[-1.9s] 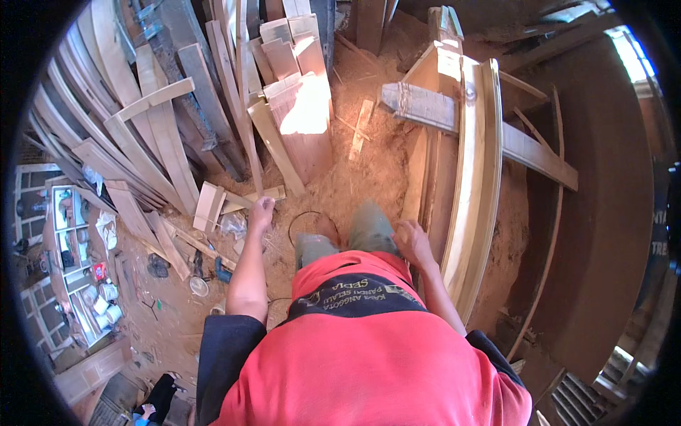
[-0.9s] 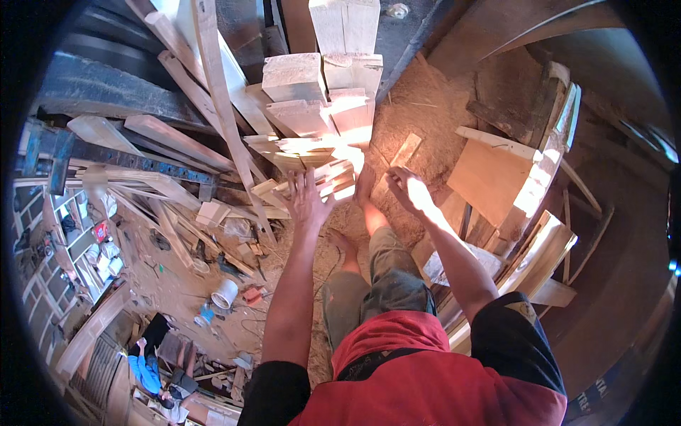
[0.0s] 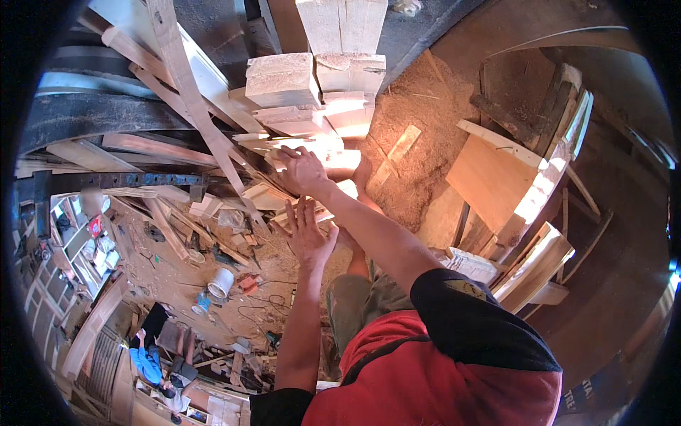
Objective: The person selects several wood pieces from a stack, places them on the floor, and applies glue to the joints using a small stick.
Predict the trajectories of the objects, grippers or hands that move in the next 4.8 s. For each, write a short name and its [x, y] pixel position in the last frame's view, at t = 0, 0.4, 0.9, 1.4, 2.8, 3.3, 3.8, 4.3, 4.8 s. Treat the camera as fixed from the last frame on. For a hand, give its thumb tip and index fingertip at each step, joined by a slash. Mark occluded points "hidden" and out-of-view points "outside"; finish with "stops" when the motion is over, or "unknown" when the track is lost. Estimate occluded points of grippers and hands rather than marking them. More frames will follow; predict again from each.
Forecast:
bunch of wide pale wood panels: [306, 143] [306, 143] [301, 149] [300, 149] [379, 363] [386, 371] [359, 367] [333, 379] [319, 366]
bunch of broad pinkish boards: [322, 203] [319, 206] [319, 207] [320, 207] [317, 185] stops
left hand: [332, 223]/[310, 200] [331, 225]/[310, 203] [330, 230]/[311, 204] [327, 234]/[305, 205] [373, 372]/[372, 359] [373, 371]/[376, 367] [354, 374]/[355, 369] [351, 383]/[348, 377] [330, 381]/[325, 376]
right hand: [286, 170]/[281, 155] [342, 153]/[352, 135] [330, 157]/[334, 140] [333, 160]/[340, 144] [375, 374]/[363, 369] [357, 390]/[350, 385] [331, 382]/[330, 375] [305, 388]/[305, 380] [304, 381]/[296, 377]

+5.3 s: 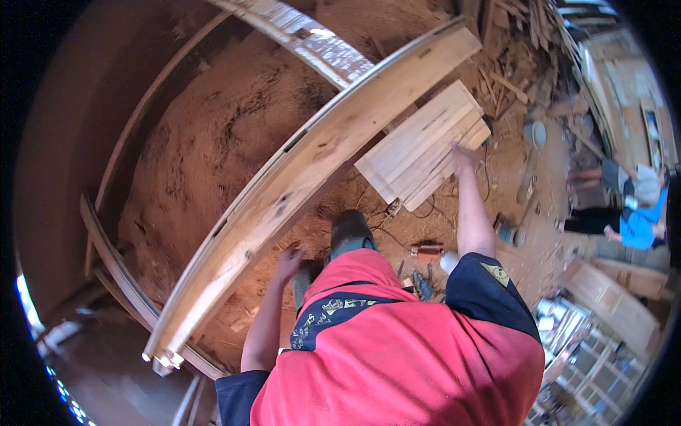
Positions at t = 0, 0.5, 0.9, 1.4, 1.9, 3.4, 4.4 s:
left hand: [305, 249]/[300, 242] [297, 314]/[298, 309] [304, 370]/[309, 363] [328, 356]/[332, 351] [284, 389]/[288, 389] [278, 389]/[285, 396] [275, 388]/[282, 396]
right hand: [450, 140]/[468, 140] [358, 112]/[375, 100] [195, 344]/[189, 342] [190, 386]/[189, 386] [204, 395]/[203, 395] [306, 394]/[309, 396] [298, 390]/[297, 392]

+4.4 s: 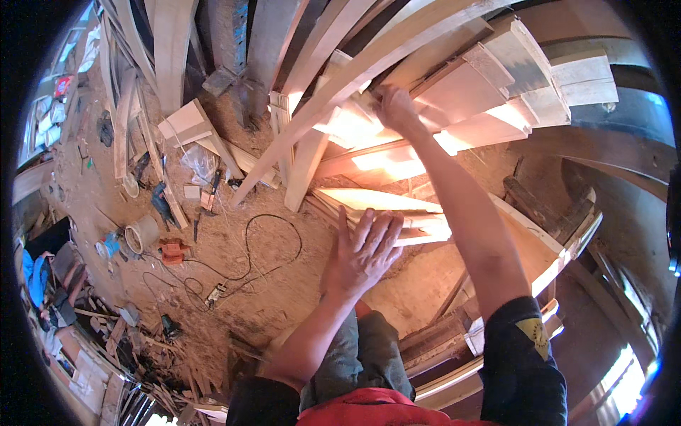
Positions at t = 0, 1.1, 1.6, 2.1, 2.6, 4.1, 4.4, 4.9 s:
bunch of broad pinkish boards: [385, 216] [403, 165] [379, 169] stops
pair of knotty tenoned planks: [415, 69] [577, 271] [475, 318] [379, 366] [344, 338] [347, 313] [330, 313] [289, 289]
pair of narrow tenoned planks: [281, 136] [281, 136] [281, 136] hidden hidden [378, 307] [351, 315] [317, 287]
left hand: [400, 247]/[398, 220] [413, 168]/[414, 128] [298, 149]/[282, 137] [291, 276]/[285, 271] [303, 246]/[301, 236] [327, 274]/[321, 285] [304, 291]/[305, 296] [277, 279]/[278, 278]
right hand: [368, 105]/[375, 95] [632, 362]/[632, 353] [553, 380]/[553, 371] [390, 407]/[398, 404] [352, 362]/[353, 364] [328, 347]/[335, 348] [304, 350]/[318, 350] [361, 291]/[362, 288]

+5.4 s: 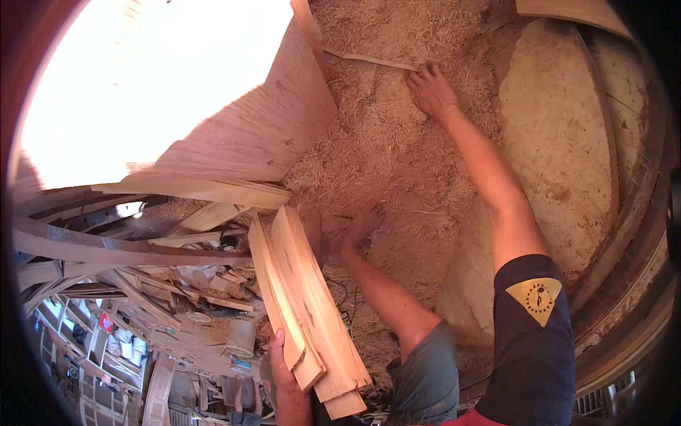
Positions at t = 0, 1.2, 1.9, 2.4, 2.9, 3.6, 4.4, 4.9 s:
pair of knotty tenoned planks: [322, 309] [322, 299] [292, 325] outside outside outside hidden hidden
pair of narrow tenoned planks: [283, 301] [278, 288] [245, 288] outside outside outside outside hidden
dusty grooved wood plank: hidden [449, 85] [385, 358] [314, 392] [345, 414] [371, 424] outside outside
left hand: [275, 331]/[295, 318] [276, 312]/[292, 298] [267, 338]/[264, 301] outside outside outside outside outside
right hand: [416, 94]/[411, 78] [449, 127]/[440, 128] [381, 373]/[380, 367] [306, 405]/[298, 398] [331, 423]/[324, 414] outside/[360, 420] outside outside

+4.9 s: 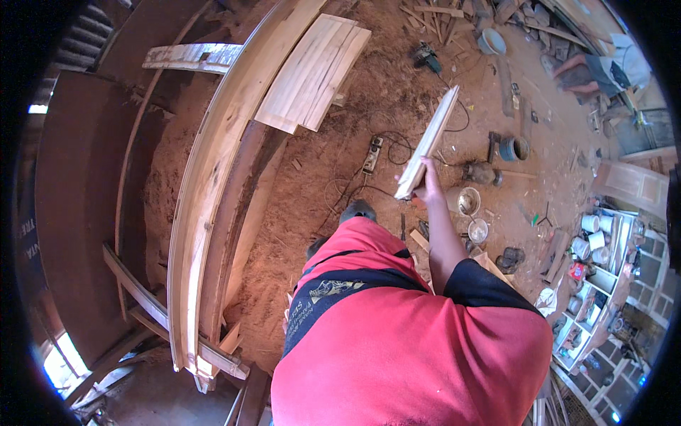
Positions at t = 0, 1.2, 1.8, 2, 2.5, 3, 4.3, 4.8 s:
pair of knotty tenoned planks: hidden hidden [293, 296] [286, 285] [268, 274] [288, 216] hidden hidden
pair of narrow tenoned planks: hidden [296, 316] [277, 310] [268, 300] [260, 303] [274, 355] [258, 364] [259, 367]
dusty grooved wood plank: [428, 142] [369, 108] [320, 77] stops
left hand: [281, 322]/[274, 311] [290, 326]/[286, 319] [276, 315]/[282, 306] [270, 305]/[275, 295] [265, 310]/[267, 296] [275, 359]/[273, 347] [260, 350]/[266, 361] [262, 353]/[266, 361]
right hand: [422, 156]/[414, 161] [348, 149]/[382, 136] [310, 94]/[329, 78] [266, 196]/[275, 195] [273, 268]/[278, 270] [286, 207]/[289, 212] [312, 212]/[313, 216] [313, 214]/[315, 217]

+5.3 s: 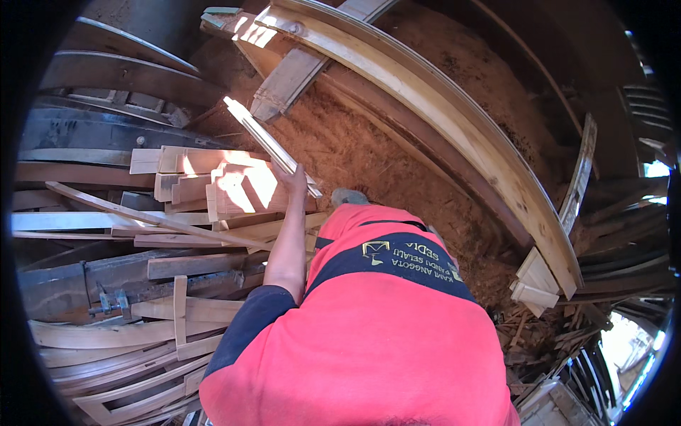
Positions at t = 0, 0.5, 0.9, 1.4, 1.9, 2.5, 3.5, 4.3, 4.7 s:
pair of knotty tenoned planks: hidden hidden hidden hidden hidden hidden [450, 254] [461, 299] [485, 386]
pair of narrow tenoned planks: [272, 146] [276, 147] [281, 148] [274, 163] [276, 148] [271, 149] [246, 148] [373, 109] [450, 152]
left hand: [300, 163]/[270, 157] [283, 153]/[277, 148] [264, 145]/[278, 140] [270, 163]/[277, 158] [291, 157]/[263, 148] [298, 160]/[271, 157] [268, 160]/[241, 155] [367, 151]/[356, 117] [426, 184]/[437, 152]
right hand: [456, 270]/[448, 264] [455, 269]/[446, 264] [456, 265]/[447, 261] [456, 260]/[447, 256] [455, 259]/[446, 255] [454, 259]/[445, 255] [452, 259]/[447, 260] [450, 316]/[448, 304] [453, 372]/[459, 378]

